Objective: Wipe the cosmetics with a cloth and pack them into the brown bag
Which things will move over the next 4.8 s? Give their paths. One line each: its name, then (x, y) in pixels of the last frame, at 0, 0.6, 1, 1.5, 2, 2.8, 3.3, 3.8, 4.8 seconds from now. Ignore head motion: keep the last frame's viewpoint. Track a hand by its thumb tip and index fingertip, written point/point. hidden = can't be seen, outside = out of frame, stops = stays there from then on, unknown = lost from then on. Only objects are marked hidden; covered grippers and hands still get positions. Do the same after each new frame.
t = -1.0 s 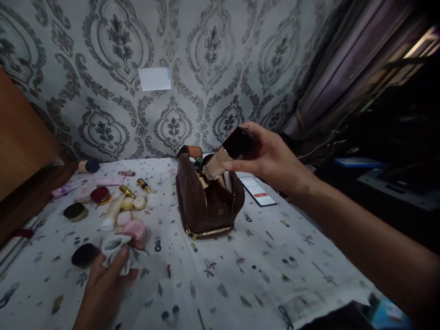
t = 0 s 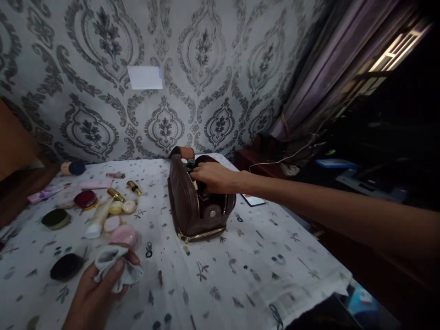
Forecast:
white cloth: (115, 265) (117, 268) (120, 269) (120, 253) (207, 168) (196, 182) (195, 157) (190, 166) (189, 148)
left hand: (126, 255)/(127, 254) (127, 259)/(128, 257) (128, 261)/(129, 259) (131, 223)/(133, 243) (208, 175)/(206, 168) (208, 179)/(203, 171) (197, 162)/(199, 160) (191, 171)/(192, 164) (197, 154)/(190, 153)
right hand: (203, 190)/(195, 182) (202, 182)/(200, 184) (201, 178)/(199, 179) (205, 170)/(201, 163) (230, 174)/(223, 169) (229, 177)/(221, 170) (231, 178)/(227, 168) (231, 181)/(228, 170) (232, 181)/(228, 171)

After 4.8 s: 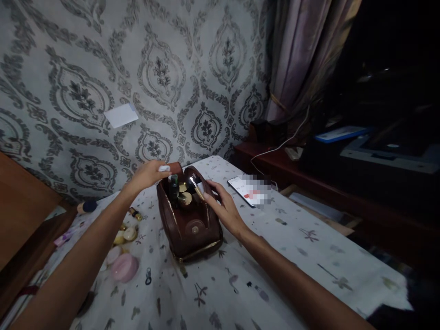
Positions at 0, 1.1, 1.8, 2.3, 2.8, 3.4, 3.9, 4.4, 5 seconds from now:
white cloth: (164, 169) (147, 270) (100, 288) (107, 276) (113, 274) (101, 289) (104, 289) (113, 282) (110, 289)
round pink jar: (124, 268) (124, 268) (124, 268) (130, 265) (127, 274) (119, 266) (119, 260) (119, 260) (126, 264)
left hand: (172, 172)/(168, 172) (154, 263)/(159, 262) (105, 274)/(111, 273) (104, 274)/(111, 264) (113, 271)/(116, 261) (96, 266)/(114, 272) (93, 267)/(108, 277) (98, 268)/(118, 266) (117, 271)/(120, 270)
right hand: (204, 193)/(203, 181) (188, 228)/(177, 214) (139, 277)/(124, 276) (127, 273)/(122, 260) (121, 281)/(115, 274) (110, 288)/(115, 256) (114, 263)/(119, 254) (112, 266)/(118, 255) (123, 283)/(114, 256)

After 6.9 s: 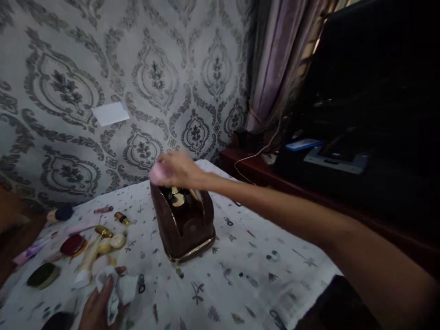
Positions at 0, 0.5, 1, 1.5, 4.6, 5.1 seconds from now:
white cloth: (117, 290) (127, 275) (137, 261) (148, 246) (159, 259) (157, 256)
round pink jar: (161, 173) (134, 227) (156, 190) (173, 167) (175, 179) (175, 182)
right hand: (157, 182)/(158, 165) (131, 245)/(118, 227) (157, 198)/(151, 178) (172, 171)/(171, 163) (177, 189)/(170, 179) (166, 174)/(165, 177)

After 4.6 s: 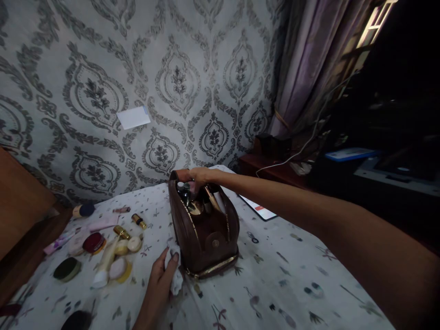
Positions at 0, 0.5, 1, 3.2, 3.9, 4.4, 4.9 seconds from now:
white cloth: (175, 273) (174, 270) (152, 263) (106, 235) (154, 279) (147, 280) (131, 313)
beige jar with blue lid: (84, 211) (84, 211) (84, 211) (121, 235) (156, 282) (153, 292) (145, 297)
left hand: (176, 251)/(175, 248) (178, 253)/(181, 251) (155, 243)/(154, 249) (126, 228)/(122, 221) (151, 282)/(155, 258) (151, 278)/(152, 261) (141, 270)/(146, 263)
right hand: (195, 197)/(188, 185) (187, 181)/(185, 184) outside/(165, 329) (130, 294)/(139, 253) (150, 306)/(150, 270) (143, 317)/(147, 282) outside/(139, 279)

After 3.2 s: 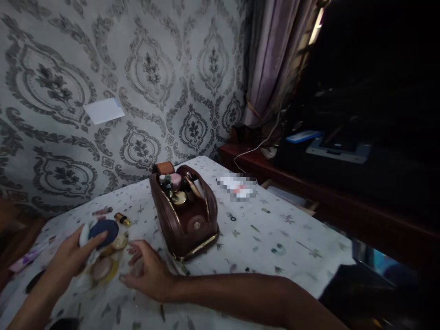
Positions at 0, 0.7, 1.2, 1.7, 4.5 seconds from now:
white cloth: (85, 237) (142, 270) (136, 272) (121, 305) (121, 295)
beige jar with blue lid: (103, 234) (145, 271) (143, 281) (135, 286) (140, 275)
left hand: (108, 226)/(104, 220) (139, 272)/(142, 251) (139, 269)/(140, 254) (128, 263)/(133, 257) (115, 266)/(124, 281)
right hand: (119, 288)/(125, 249) (141, 295)/(139, 262) (135, 306)/(136, 274) outside/(127, 272) (134, 299)/(136, 261)

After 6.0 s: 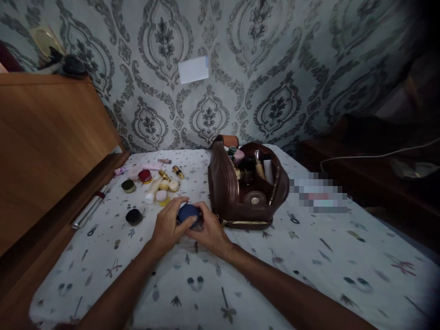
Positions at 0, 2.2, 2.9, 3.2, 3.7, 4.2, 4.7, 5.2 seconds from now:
beige jar with blue lid: (188, 216) (220, 210) (266, 162) (254, 156) (241, 161) (235, 160) hidden hidden
left hand: (193, 214)/(190, 201) (183, 200)/(188, 203) (192, 205)/(194, 209) (194, 208)/(196, 213) (198, 210)/(197, 214) stops
right hand: (184, 229)/(190, 211) (208, 227)/(219, 195) (259, 167)/(263, 153) (249, 161)/(254, 143) (239, 172)/(241, 155) (239, 169)/(236, 154) (241, 163)/(235, 160) (244, 164)/(237, 163)

